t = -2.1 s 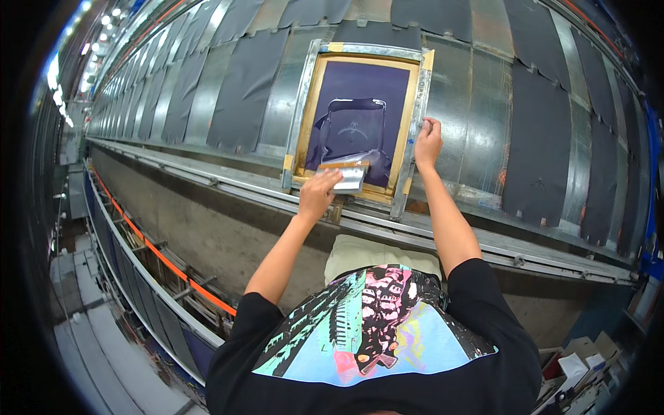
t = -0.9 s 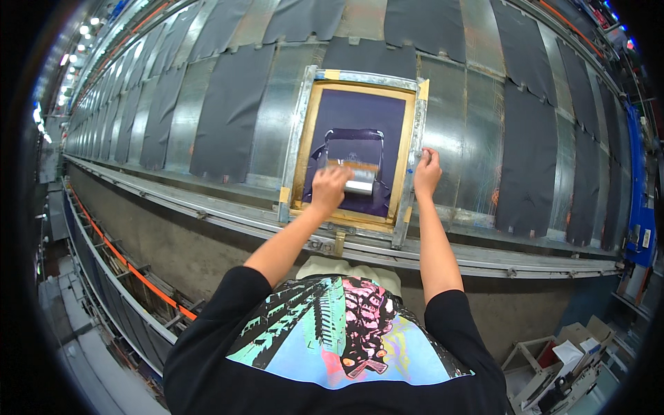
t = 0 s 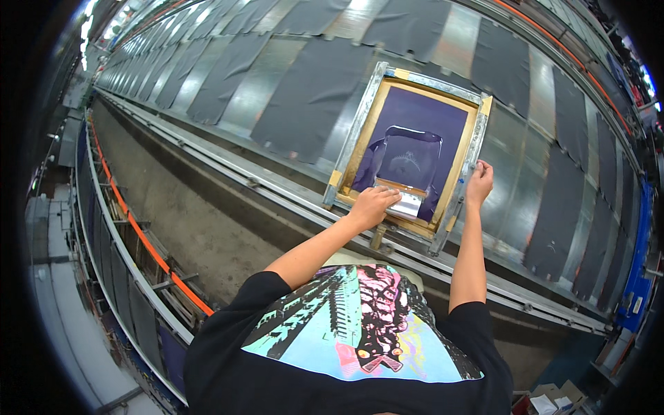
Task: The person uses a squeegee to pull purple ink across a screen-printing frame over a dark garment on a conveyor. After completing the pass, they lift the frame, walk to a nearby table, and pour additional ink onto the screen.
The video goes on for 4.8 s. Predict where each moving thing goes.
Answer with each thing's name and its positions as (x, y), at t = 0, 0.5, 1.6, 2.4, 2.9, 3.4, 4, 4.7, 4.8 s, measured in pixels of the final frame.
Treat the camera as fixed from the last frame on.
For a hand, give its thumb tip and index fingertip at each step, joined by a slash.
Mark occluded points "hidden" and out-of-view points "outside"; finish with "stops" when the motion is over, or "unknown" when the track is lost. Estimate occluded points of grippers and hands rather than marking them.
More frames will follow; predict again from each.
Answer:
metal-handled squeegee: (397, 199) (283, 157) (301, 108) (294, 142) (236, 126) (198, 126) (215, 100) (208, 111) (212, 103)
screen-printing frame with purple mesh: (409, 153) (306, 117) (305, 118) (311, 117) (253, 93) (220, 94) stops
left hand: (381, 208)/(397, 197) (272, 167)/(285, 153) (291, 111)/(302, 106) (285, 142)/(295, 139) (229, 135)/(237, 124) (192, 132)/(198, 123) (210, 102)/(216, 97) (205, 110)/(210, 107) (207, 104)/(212, 100)
right hand: (481, 163)/(479, 161) (364, 123)/(364, 123) (362, 124)/(363, 124) (370, 122)/(371, 123) (294, 89)/(298, 90) (251, 89)/(255, 90) stops

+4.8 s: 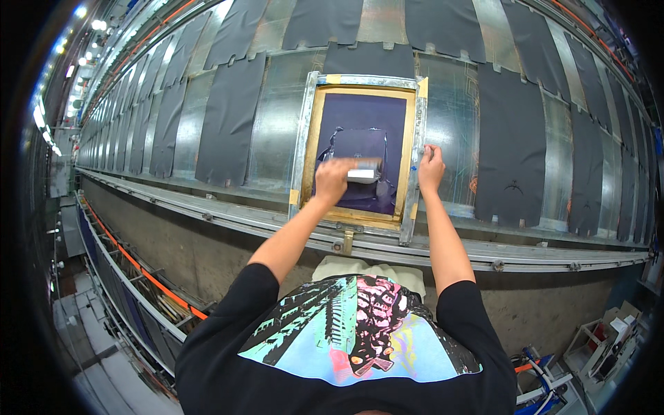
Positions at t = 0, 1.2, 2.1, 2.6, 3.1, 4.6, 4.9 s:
metal-handled squeegee: (354, 171) (230, 187) (225, 168) (228, 164) (229, 159) (166, 153) (167, 166)
screen-printing frame with purple mesh: (359, 154) (237, 148) (236, 148) (235, 149) (234, 149) (173, 151) (173, 150)
left hand: (342, 173)/(354, 166) (225, 195)/(229, 182) (219, 172)/(226, 166) (222, 166)/(228, 160) (223, 160)/(230, 155) (162, 155)/(166, 150) (164, 169)/(167, 164)
right hand: (429, 147)/(428, 147) (281, 136)/(284, 135) (277, 137)/(280, 135) (276, 139)/(279, 138) (275, 137)/(279, 137) (190, 141)/(193, 140) (190, 141)/(194, 140)

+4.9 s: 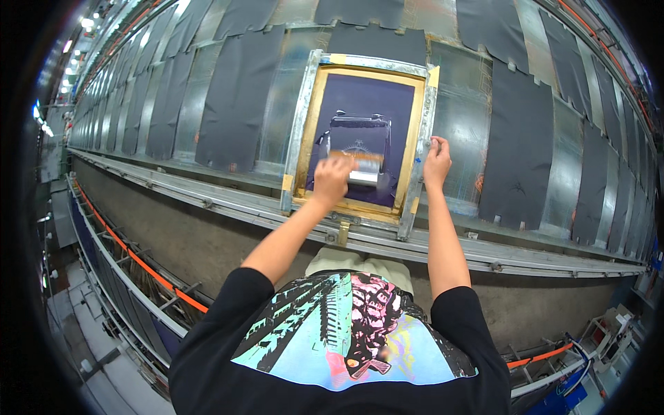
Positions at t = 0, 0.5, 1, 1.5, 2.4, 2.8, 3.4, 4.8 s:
metal-handled squeegee: (354, 169) (357, 160) (357, 147) (312, 180) (228, 138) (227, 158) (227, 155) (159, 166)
screen-printing frame with purple mesh: (361, 140) (361, 141) (359, 143) (318, 127) (239, 129) (240, 128) (238, 128) (170, 130)
left hand: (342, 173)/(355, 166) (343, 164)/(358, 158) (344, 151)/(357, 144) (302, 193)/(311, 177) (220, 142)/(228, 135) (221, 160)/(227, 154) (220, 155)/(227, 149) (156, 174)/(158, 165)
right hand: (436, 141)/(435, 139) (435, 142)/(434, 140) (434, 141)/(432, 140) (395, 117)/(394, 116) (288, 119)/(291, 118) (290, 119)/(293, 119) (289, 120)/(292, 119) (191, 120)/(195, 118)

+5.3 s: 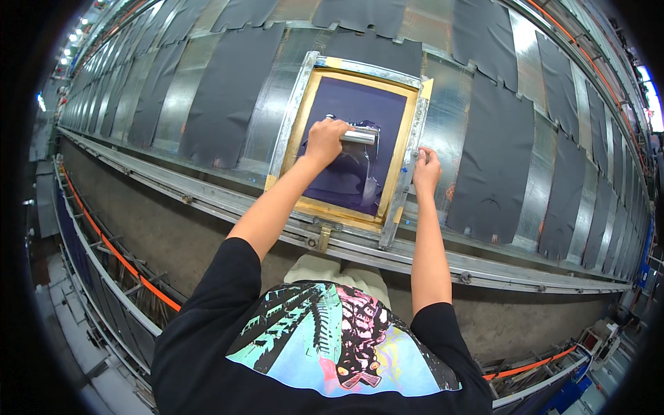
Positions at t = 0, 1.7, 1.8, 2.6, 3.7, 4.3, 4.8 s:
metal-handled squeegee: (352, 135) (273, 166) (262, 164) (220, 111) (215, 112) (210, 150) (231, 150)
screen-printing frame with purple mesh: (351, 144) (290, 112) (278, 115) (229, 111) (228, 112) (241, 111) (249, 102)
left hand: (338, 133)/(352, 128) (264, 177)/(275, 165) (253, 174)/(263, 162) (210, 114)/(221, 108) (207, 114)/(217, 106) (201, 158)/(208, 149) (220, 158)/(229, 147)
right hand: (423, 151)/(421, 150) (368, 113)/(368, 112) (352, 112)/(352, 111) (283, 107)/(285, 106) (277, 106)/(279, 105) (296, 94)/(300, 94) (306, 101)/(308, 101)

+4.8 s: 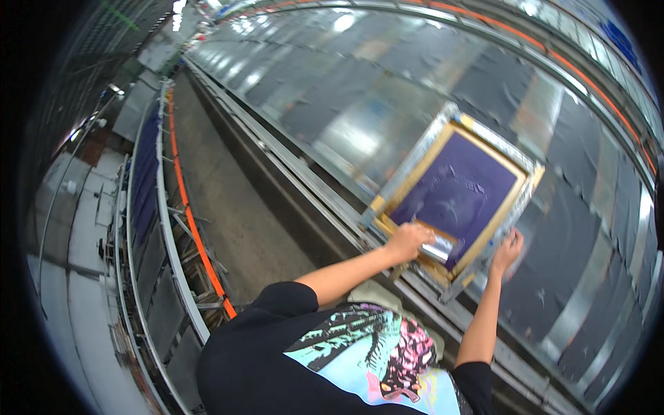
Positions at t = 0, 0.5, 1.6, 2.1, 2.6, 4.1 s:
metal-handled squeegee: (432, 243) (423, 251) (441, 237) (436, 240) (364, 185) (312, 141)
screen-printing frame with purple mesh: (454, 198) (450, 207) (453, 212) (452, 210) (388, 146) (335, 128)
left hand: (415, 243)/(430, 239) (415, 249)/(425, 248) (435, 228)/(443, 230) (428, 237)/(437, 237) (352, 194)/(364, 184) (308, 138)/(315, 137)
right hand: (509, 231)/(508, 229) (508, 236)/(508, 236) (512, 240)/(510, 241) (513, 241)/(510, 240) (450, 158)/(449, 159) (371, 137)/(374, 140)

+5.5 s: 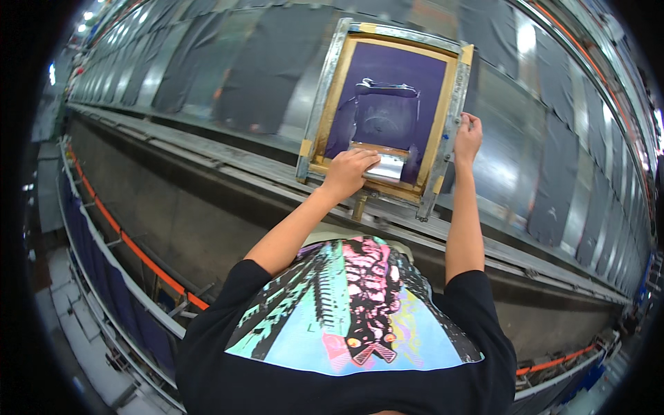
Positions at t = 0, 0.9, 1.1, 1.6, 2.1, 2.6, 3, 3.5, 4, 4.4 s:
metal-handled squeegee: (378, 164) (358, 174) (378, 119) (374, 124) (372, 118) (364, 163) (277, 136) (246, 143) (266, 86) (262, 92)
screen-printing frame with purple mesh: (386, 112) (382, 128) (378, 127) (374, 126) (373, 125) (373, 123) (290, 96) (271, 93) (271, 94) (264, 100)
left hand: (365, 172)/(381, 160) (343, 178)/(360, 171) (362, 121)/(376, 117) (362, 124)/(374, 122) (362, 119)/(373, 118) (352, 168)/(362, 161) (268, 143)/(279, 132) (233, 149)/(245, 139) (253, 89)/(265, 85) (253, 94)/(263, 90)
right hand: (466, 119)/(463, 119) (438, 135)/(435, 136) (438, 135)/(435, 136) (436, 136)/(433, 137) (435, 136)/(432, 136) (442, 128)/(440, 128) (359, 95)/(359, 96) (323, 91)/(325, 93) (323, 93)/(324, 95) (324, 96)/(325, 99)

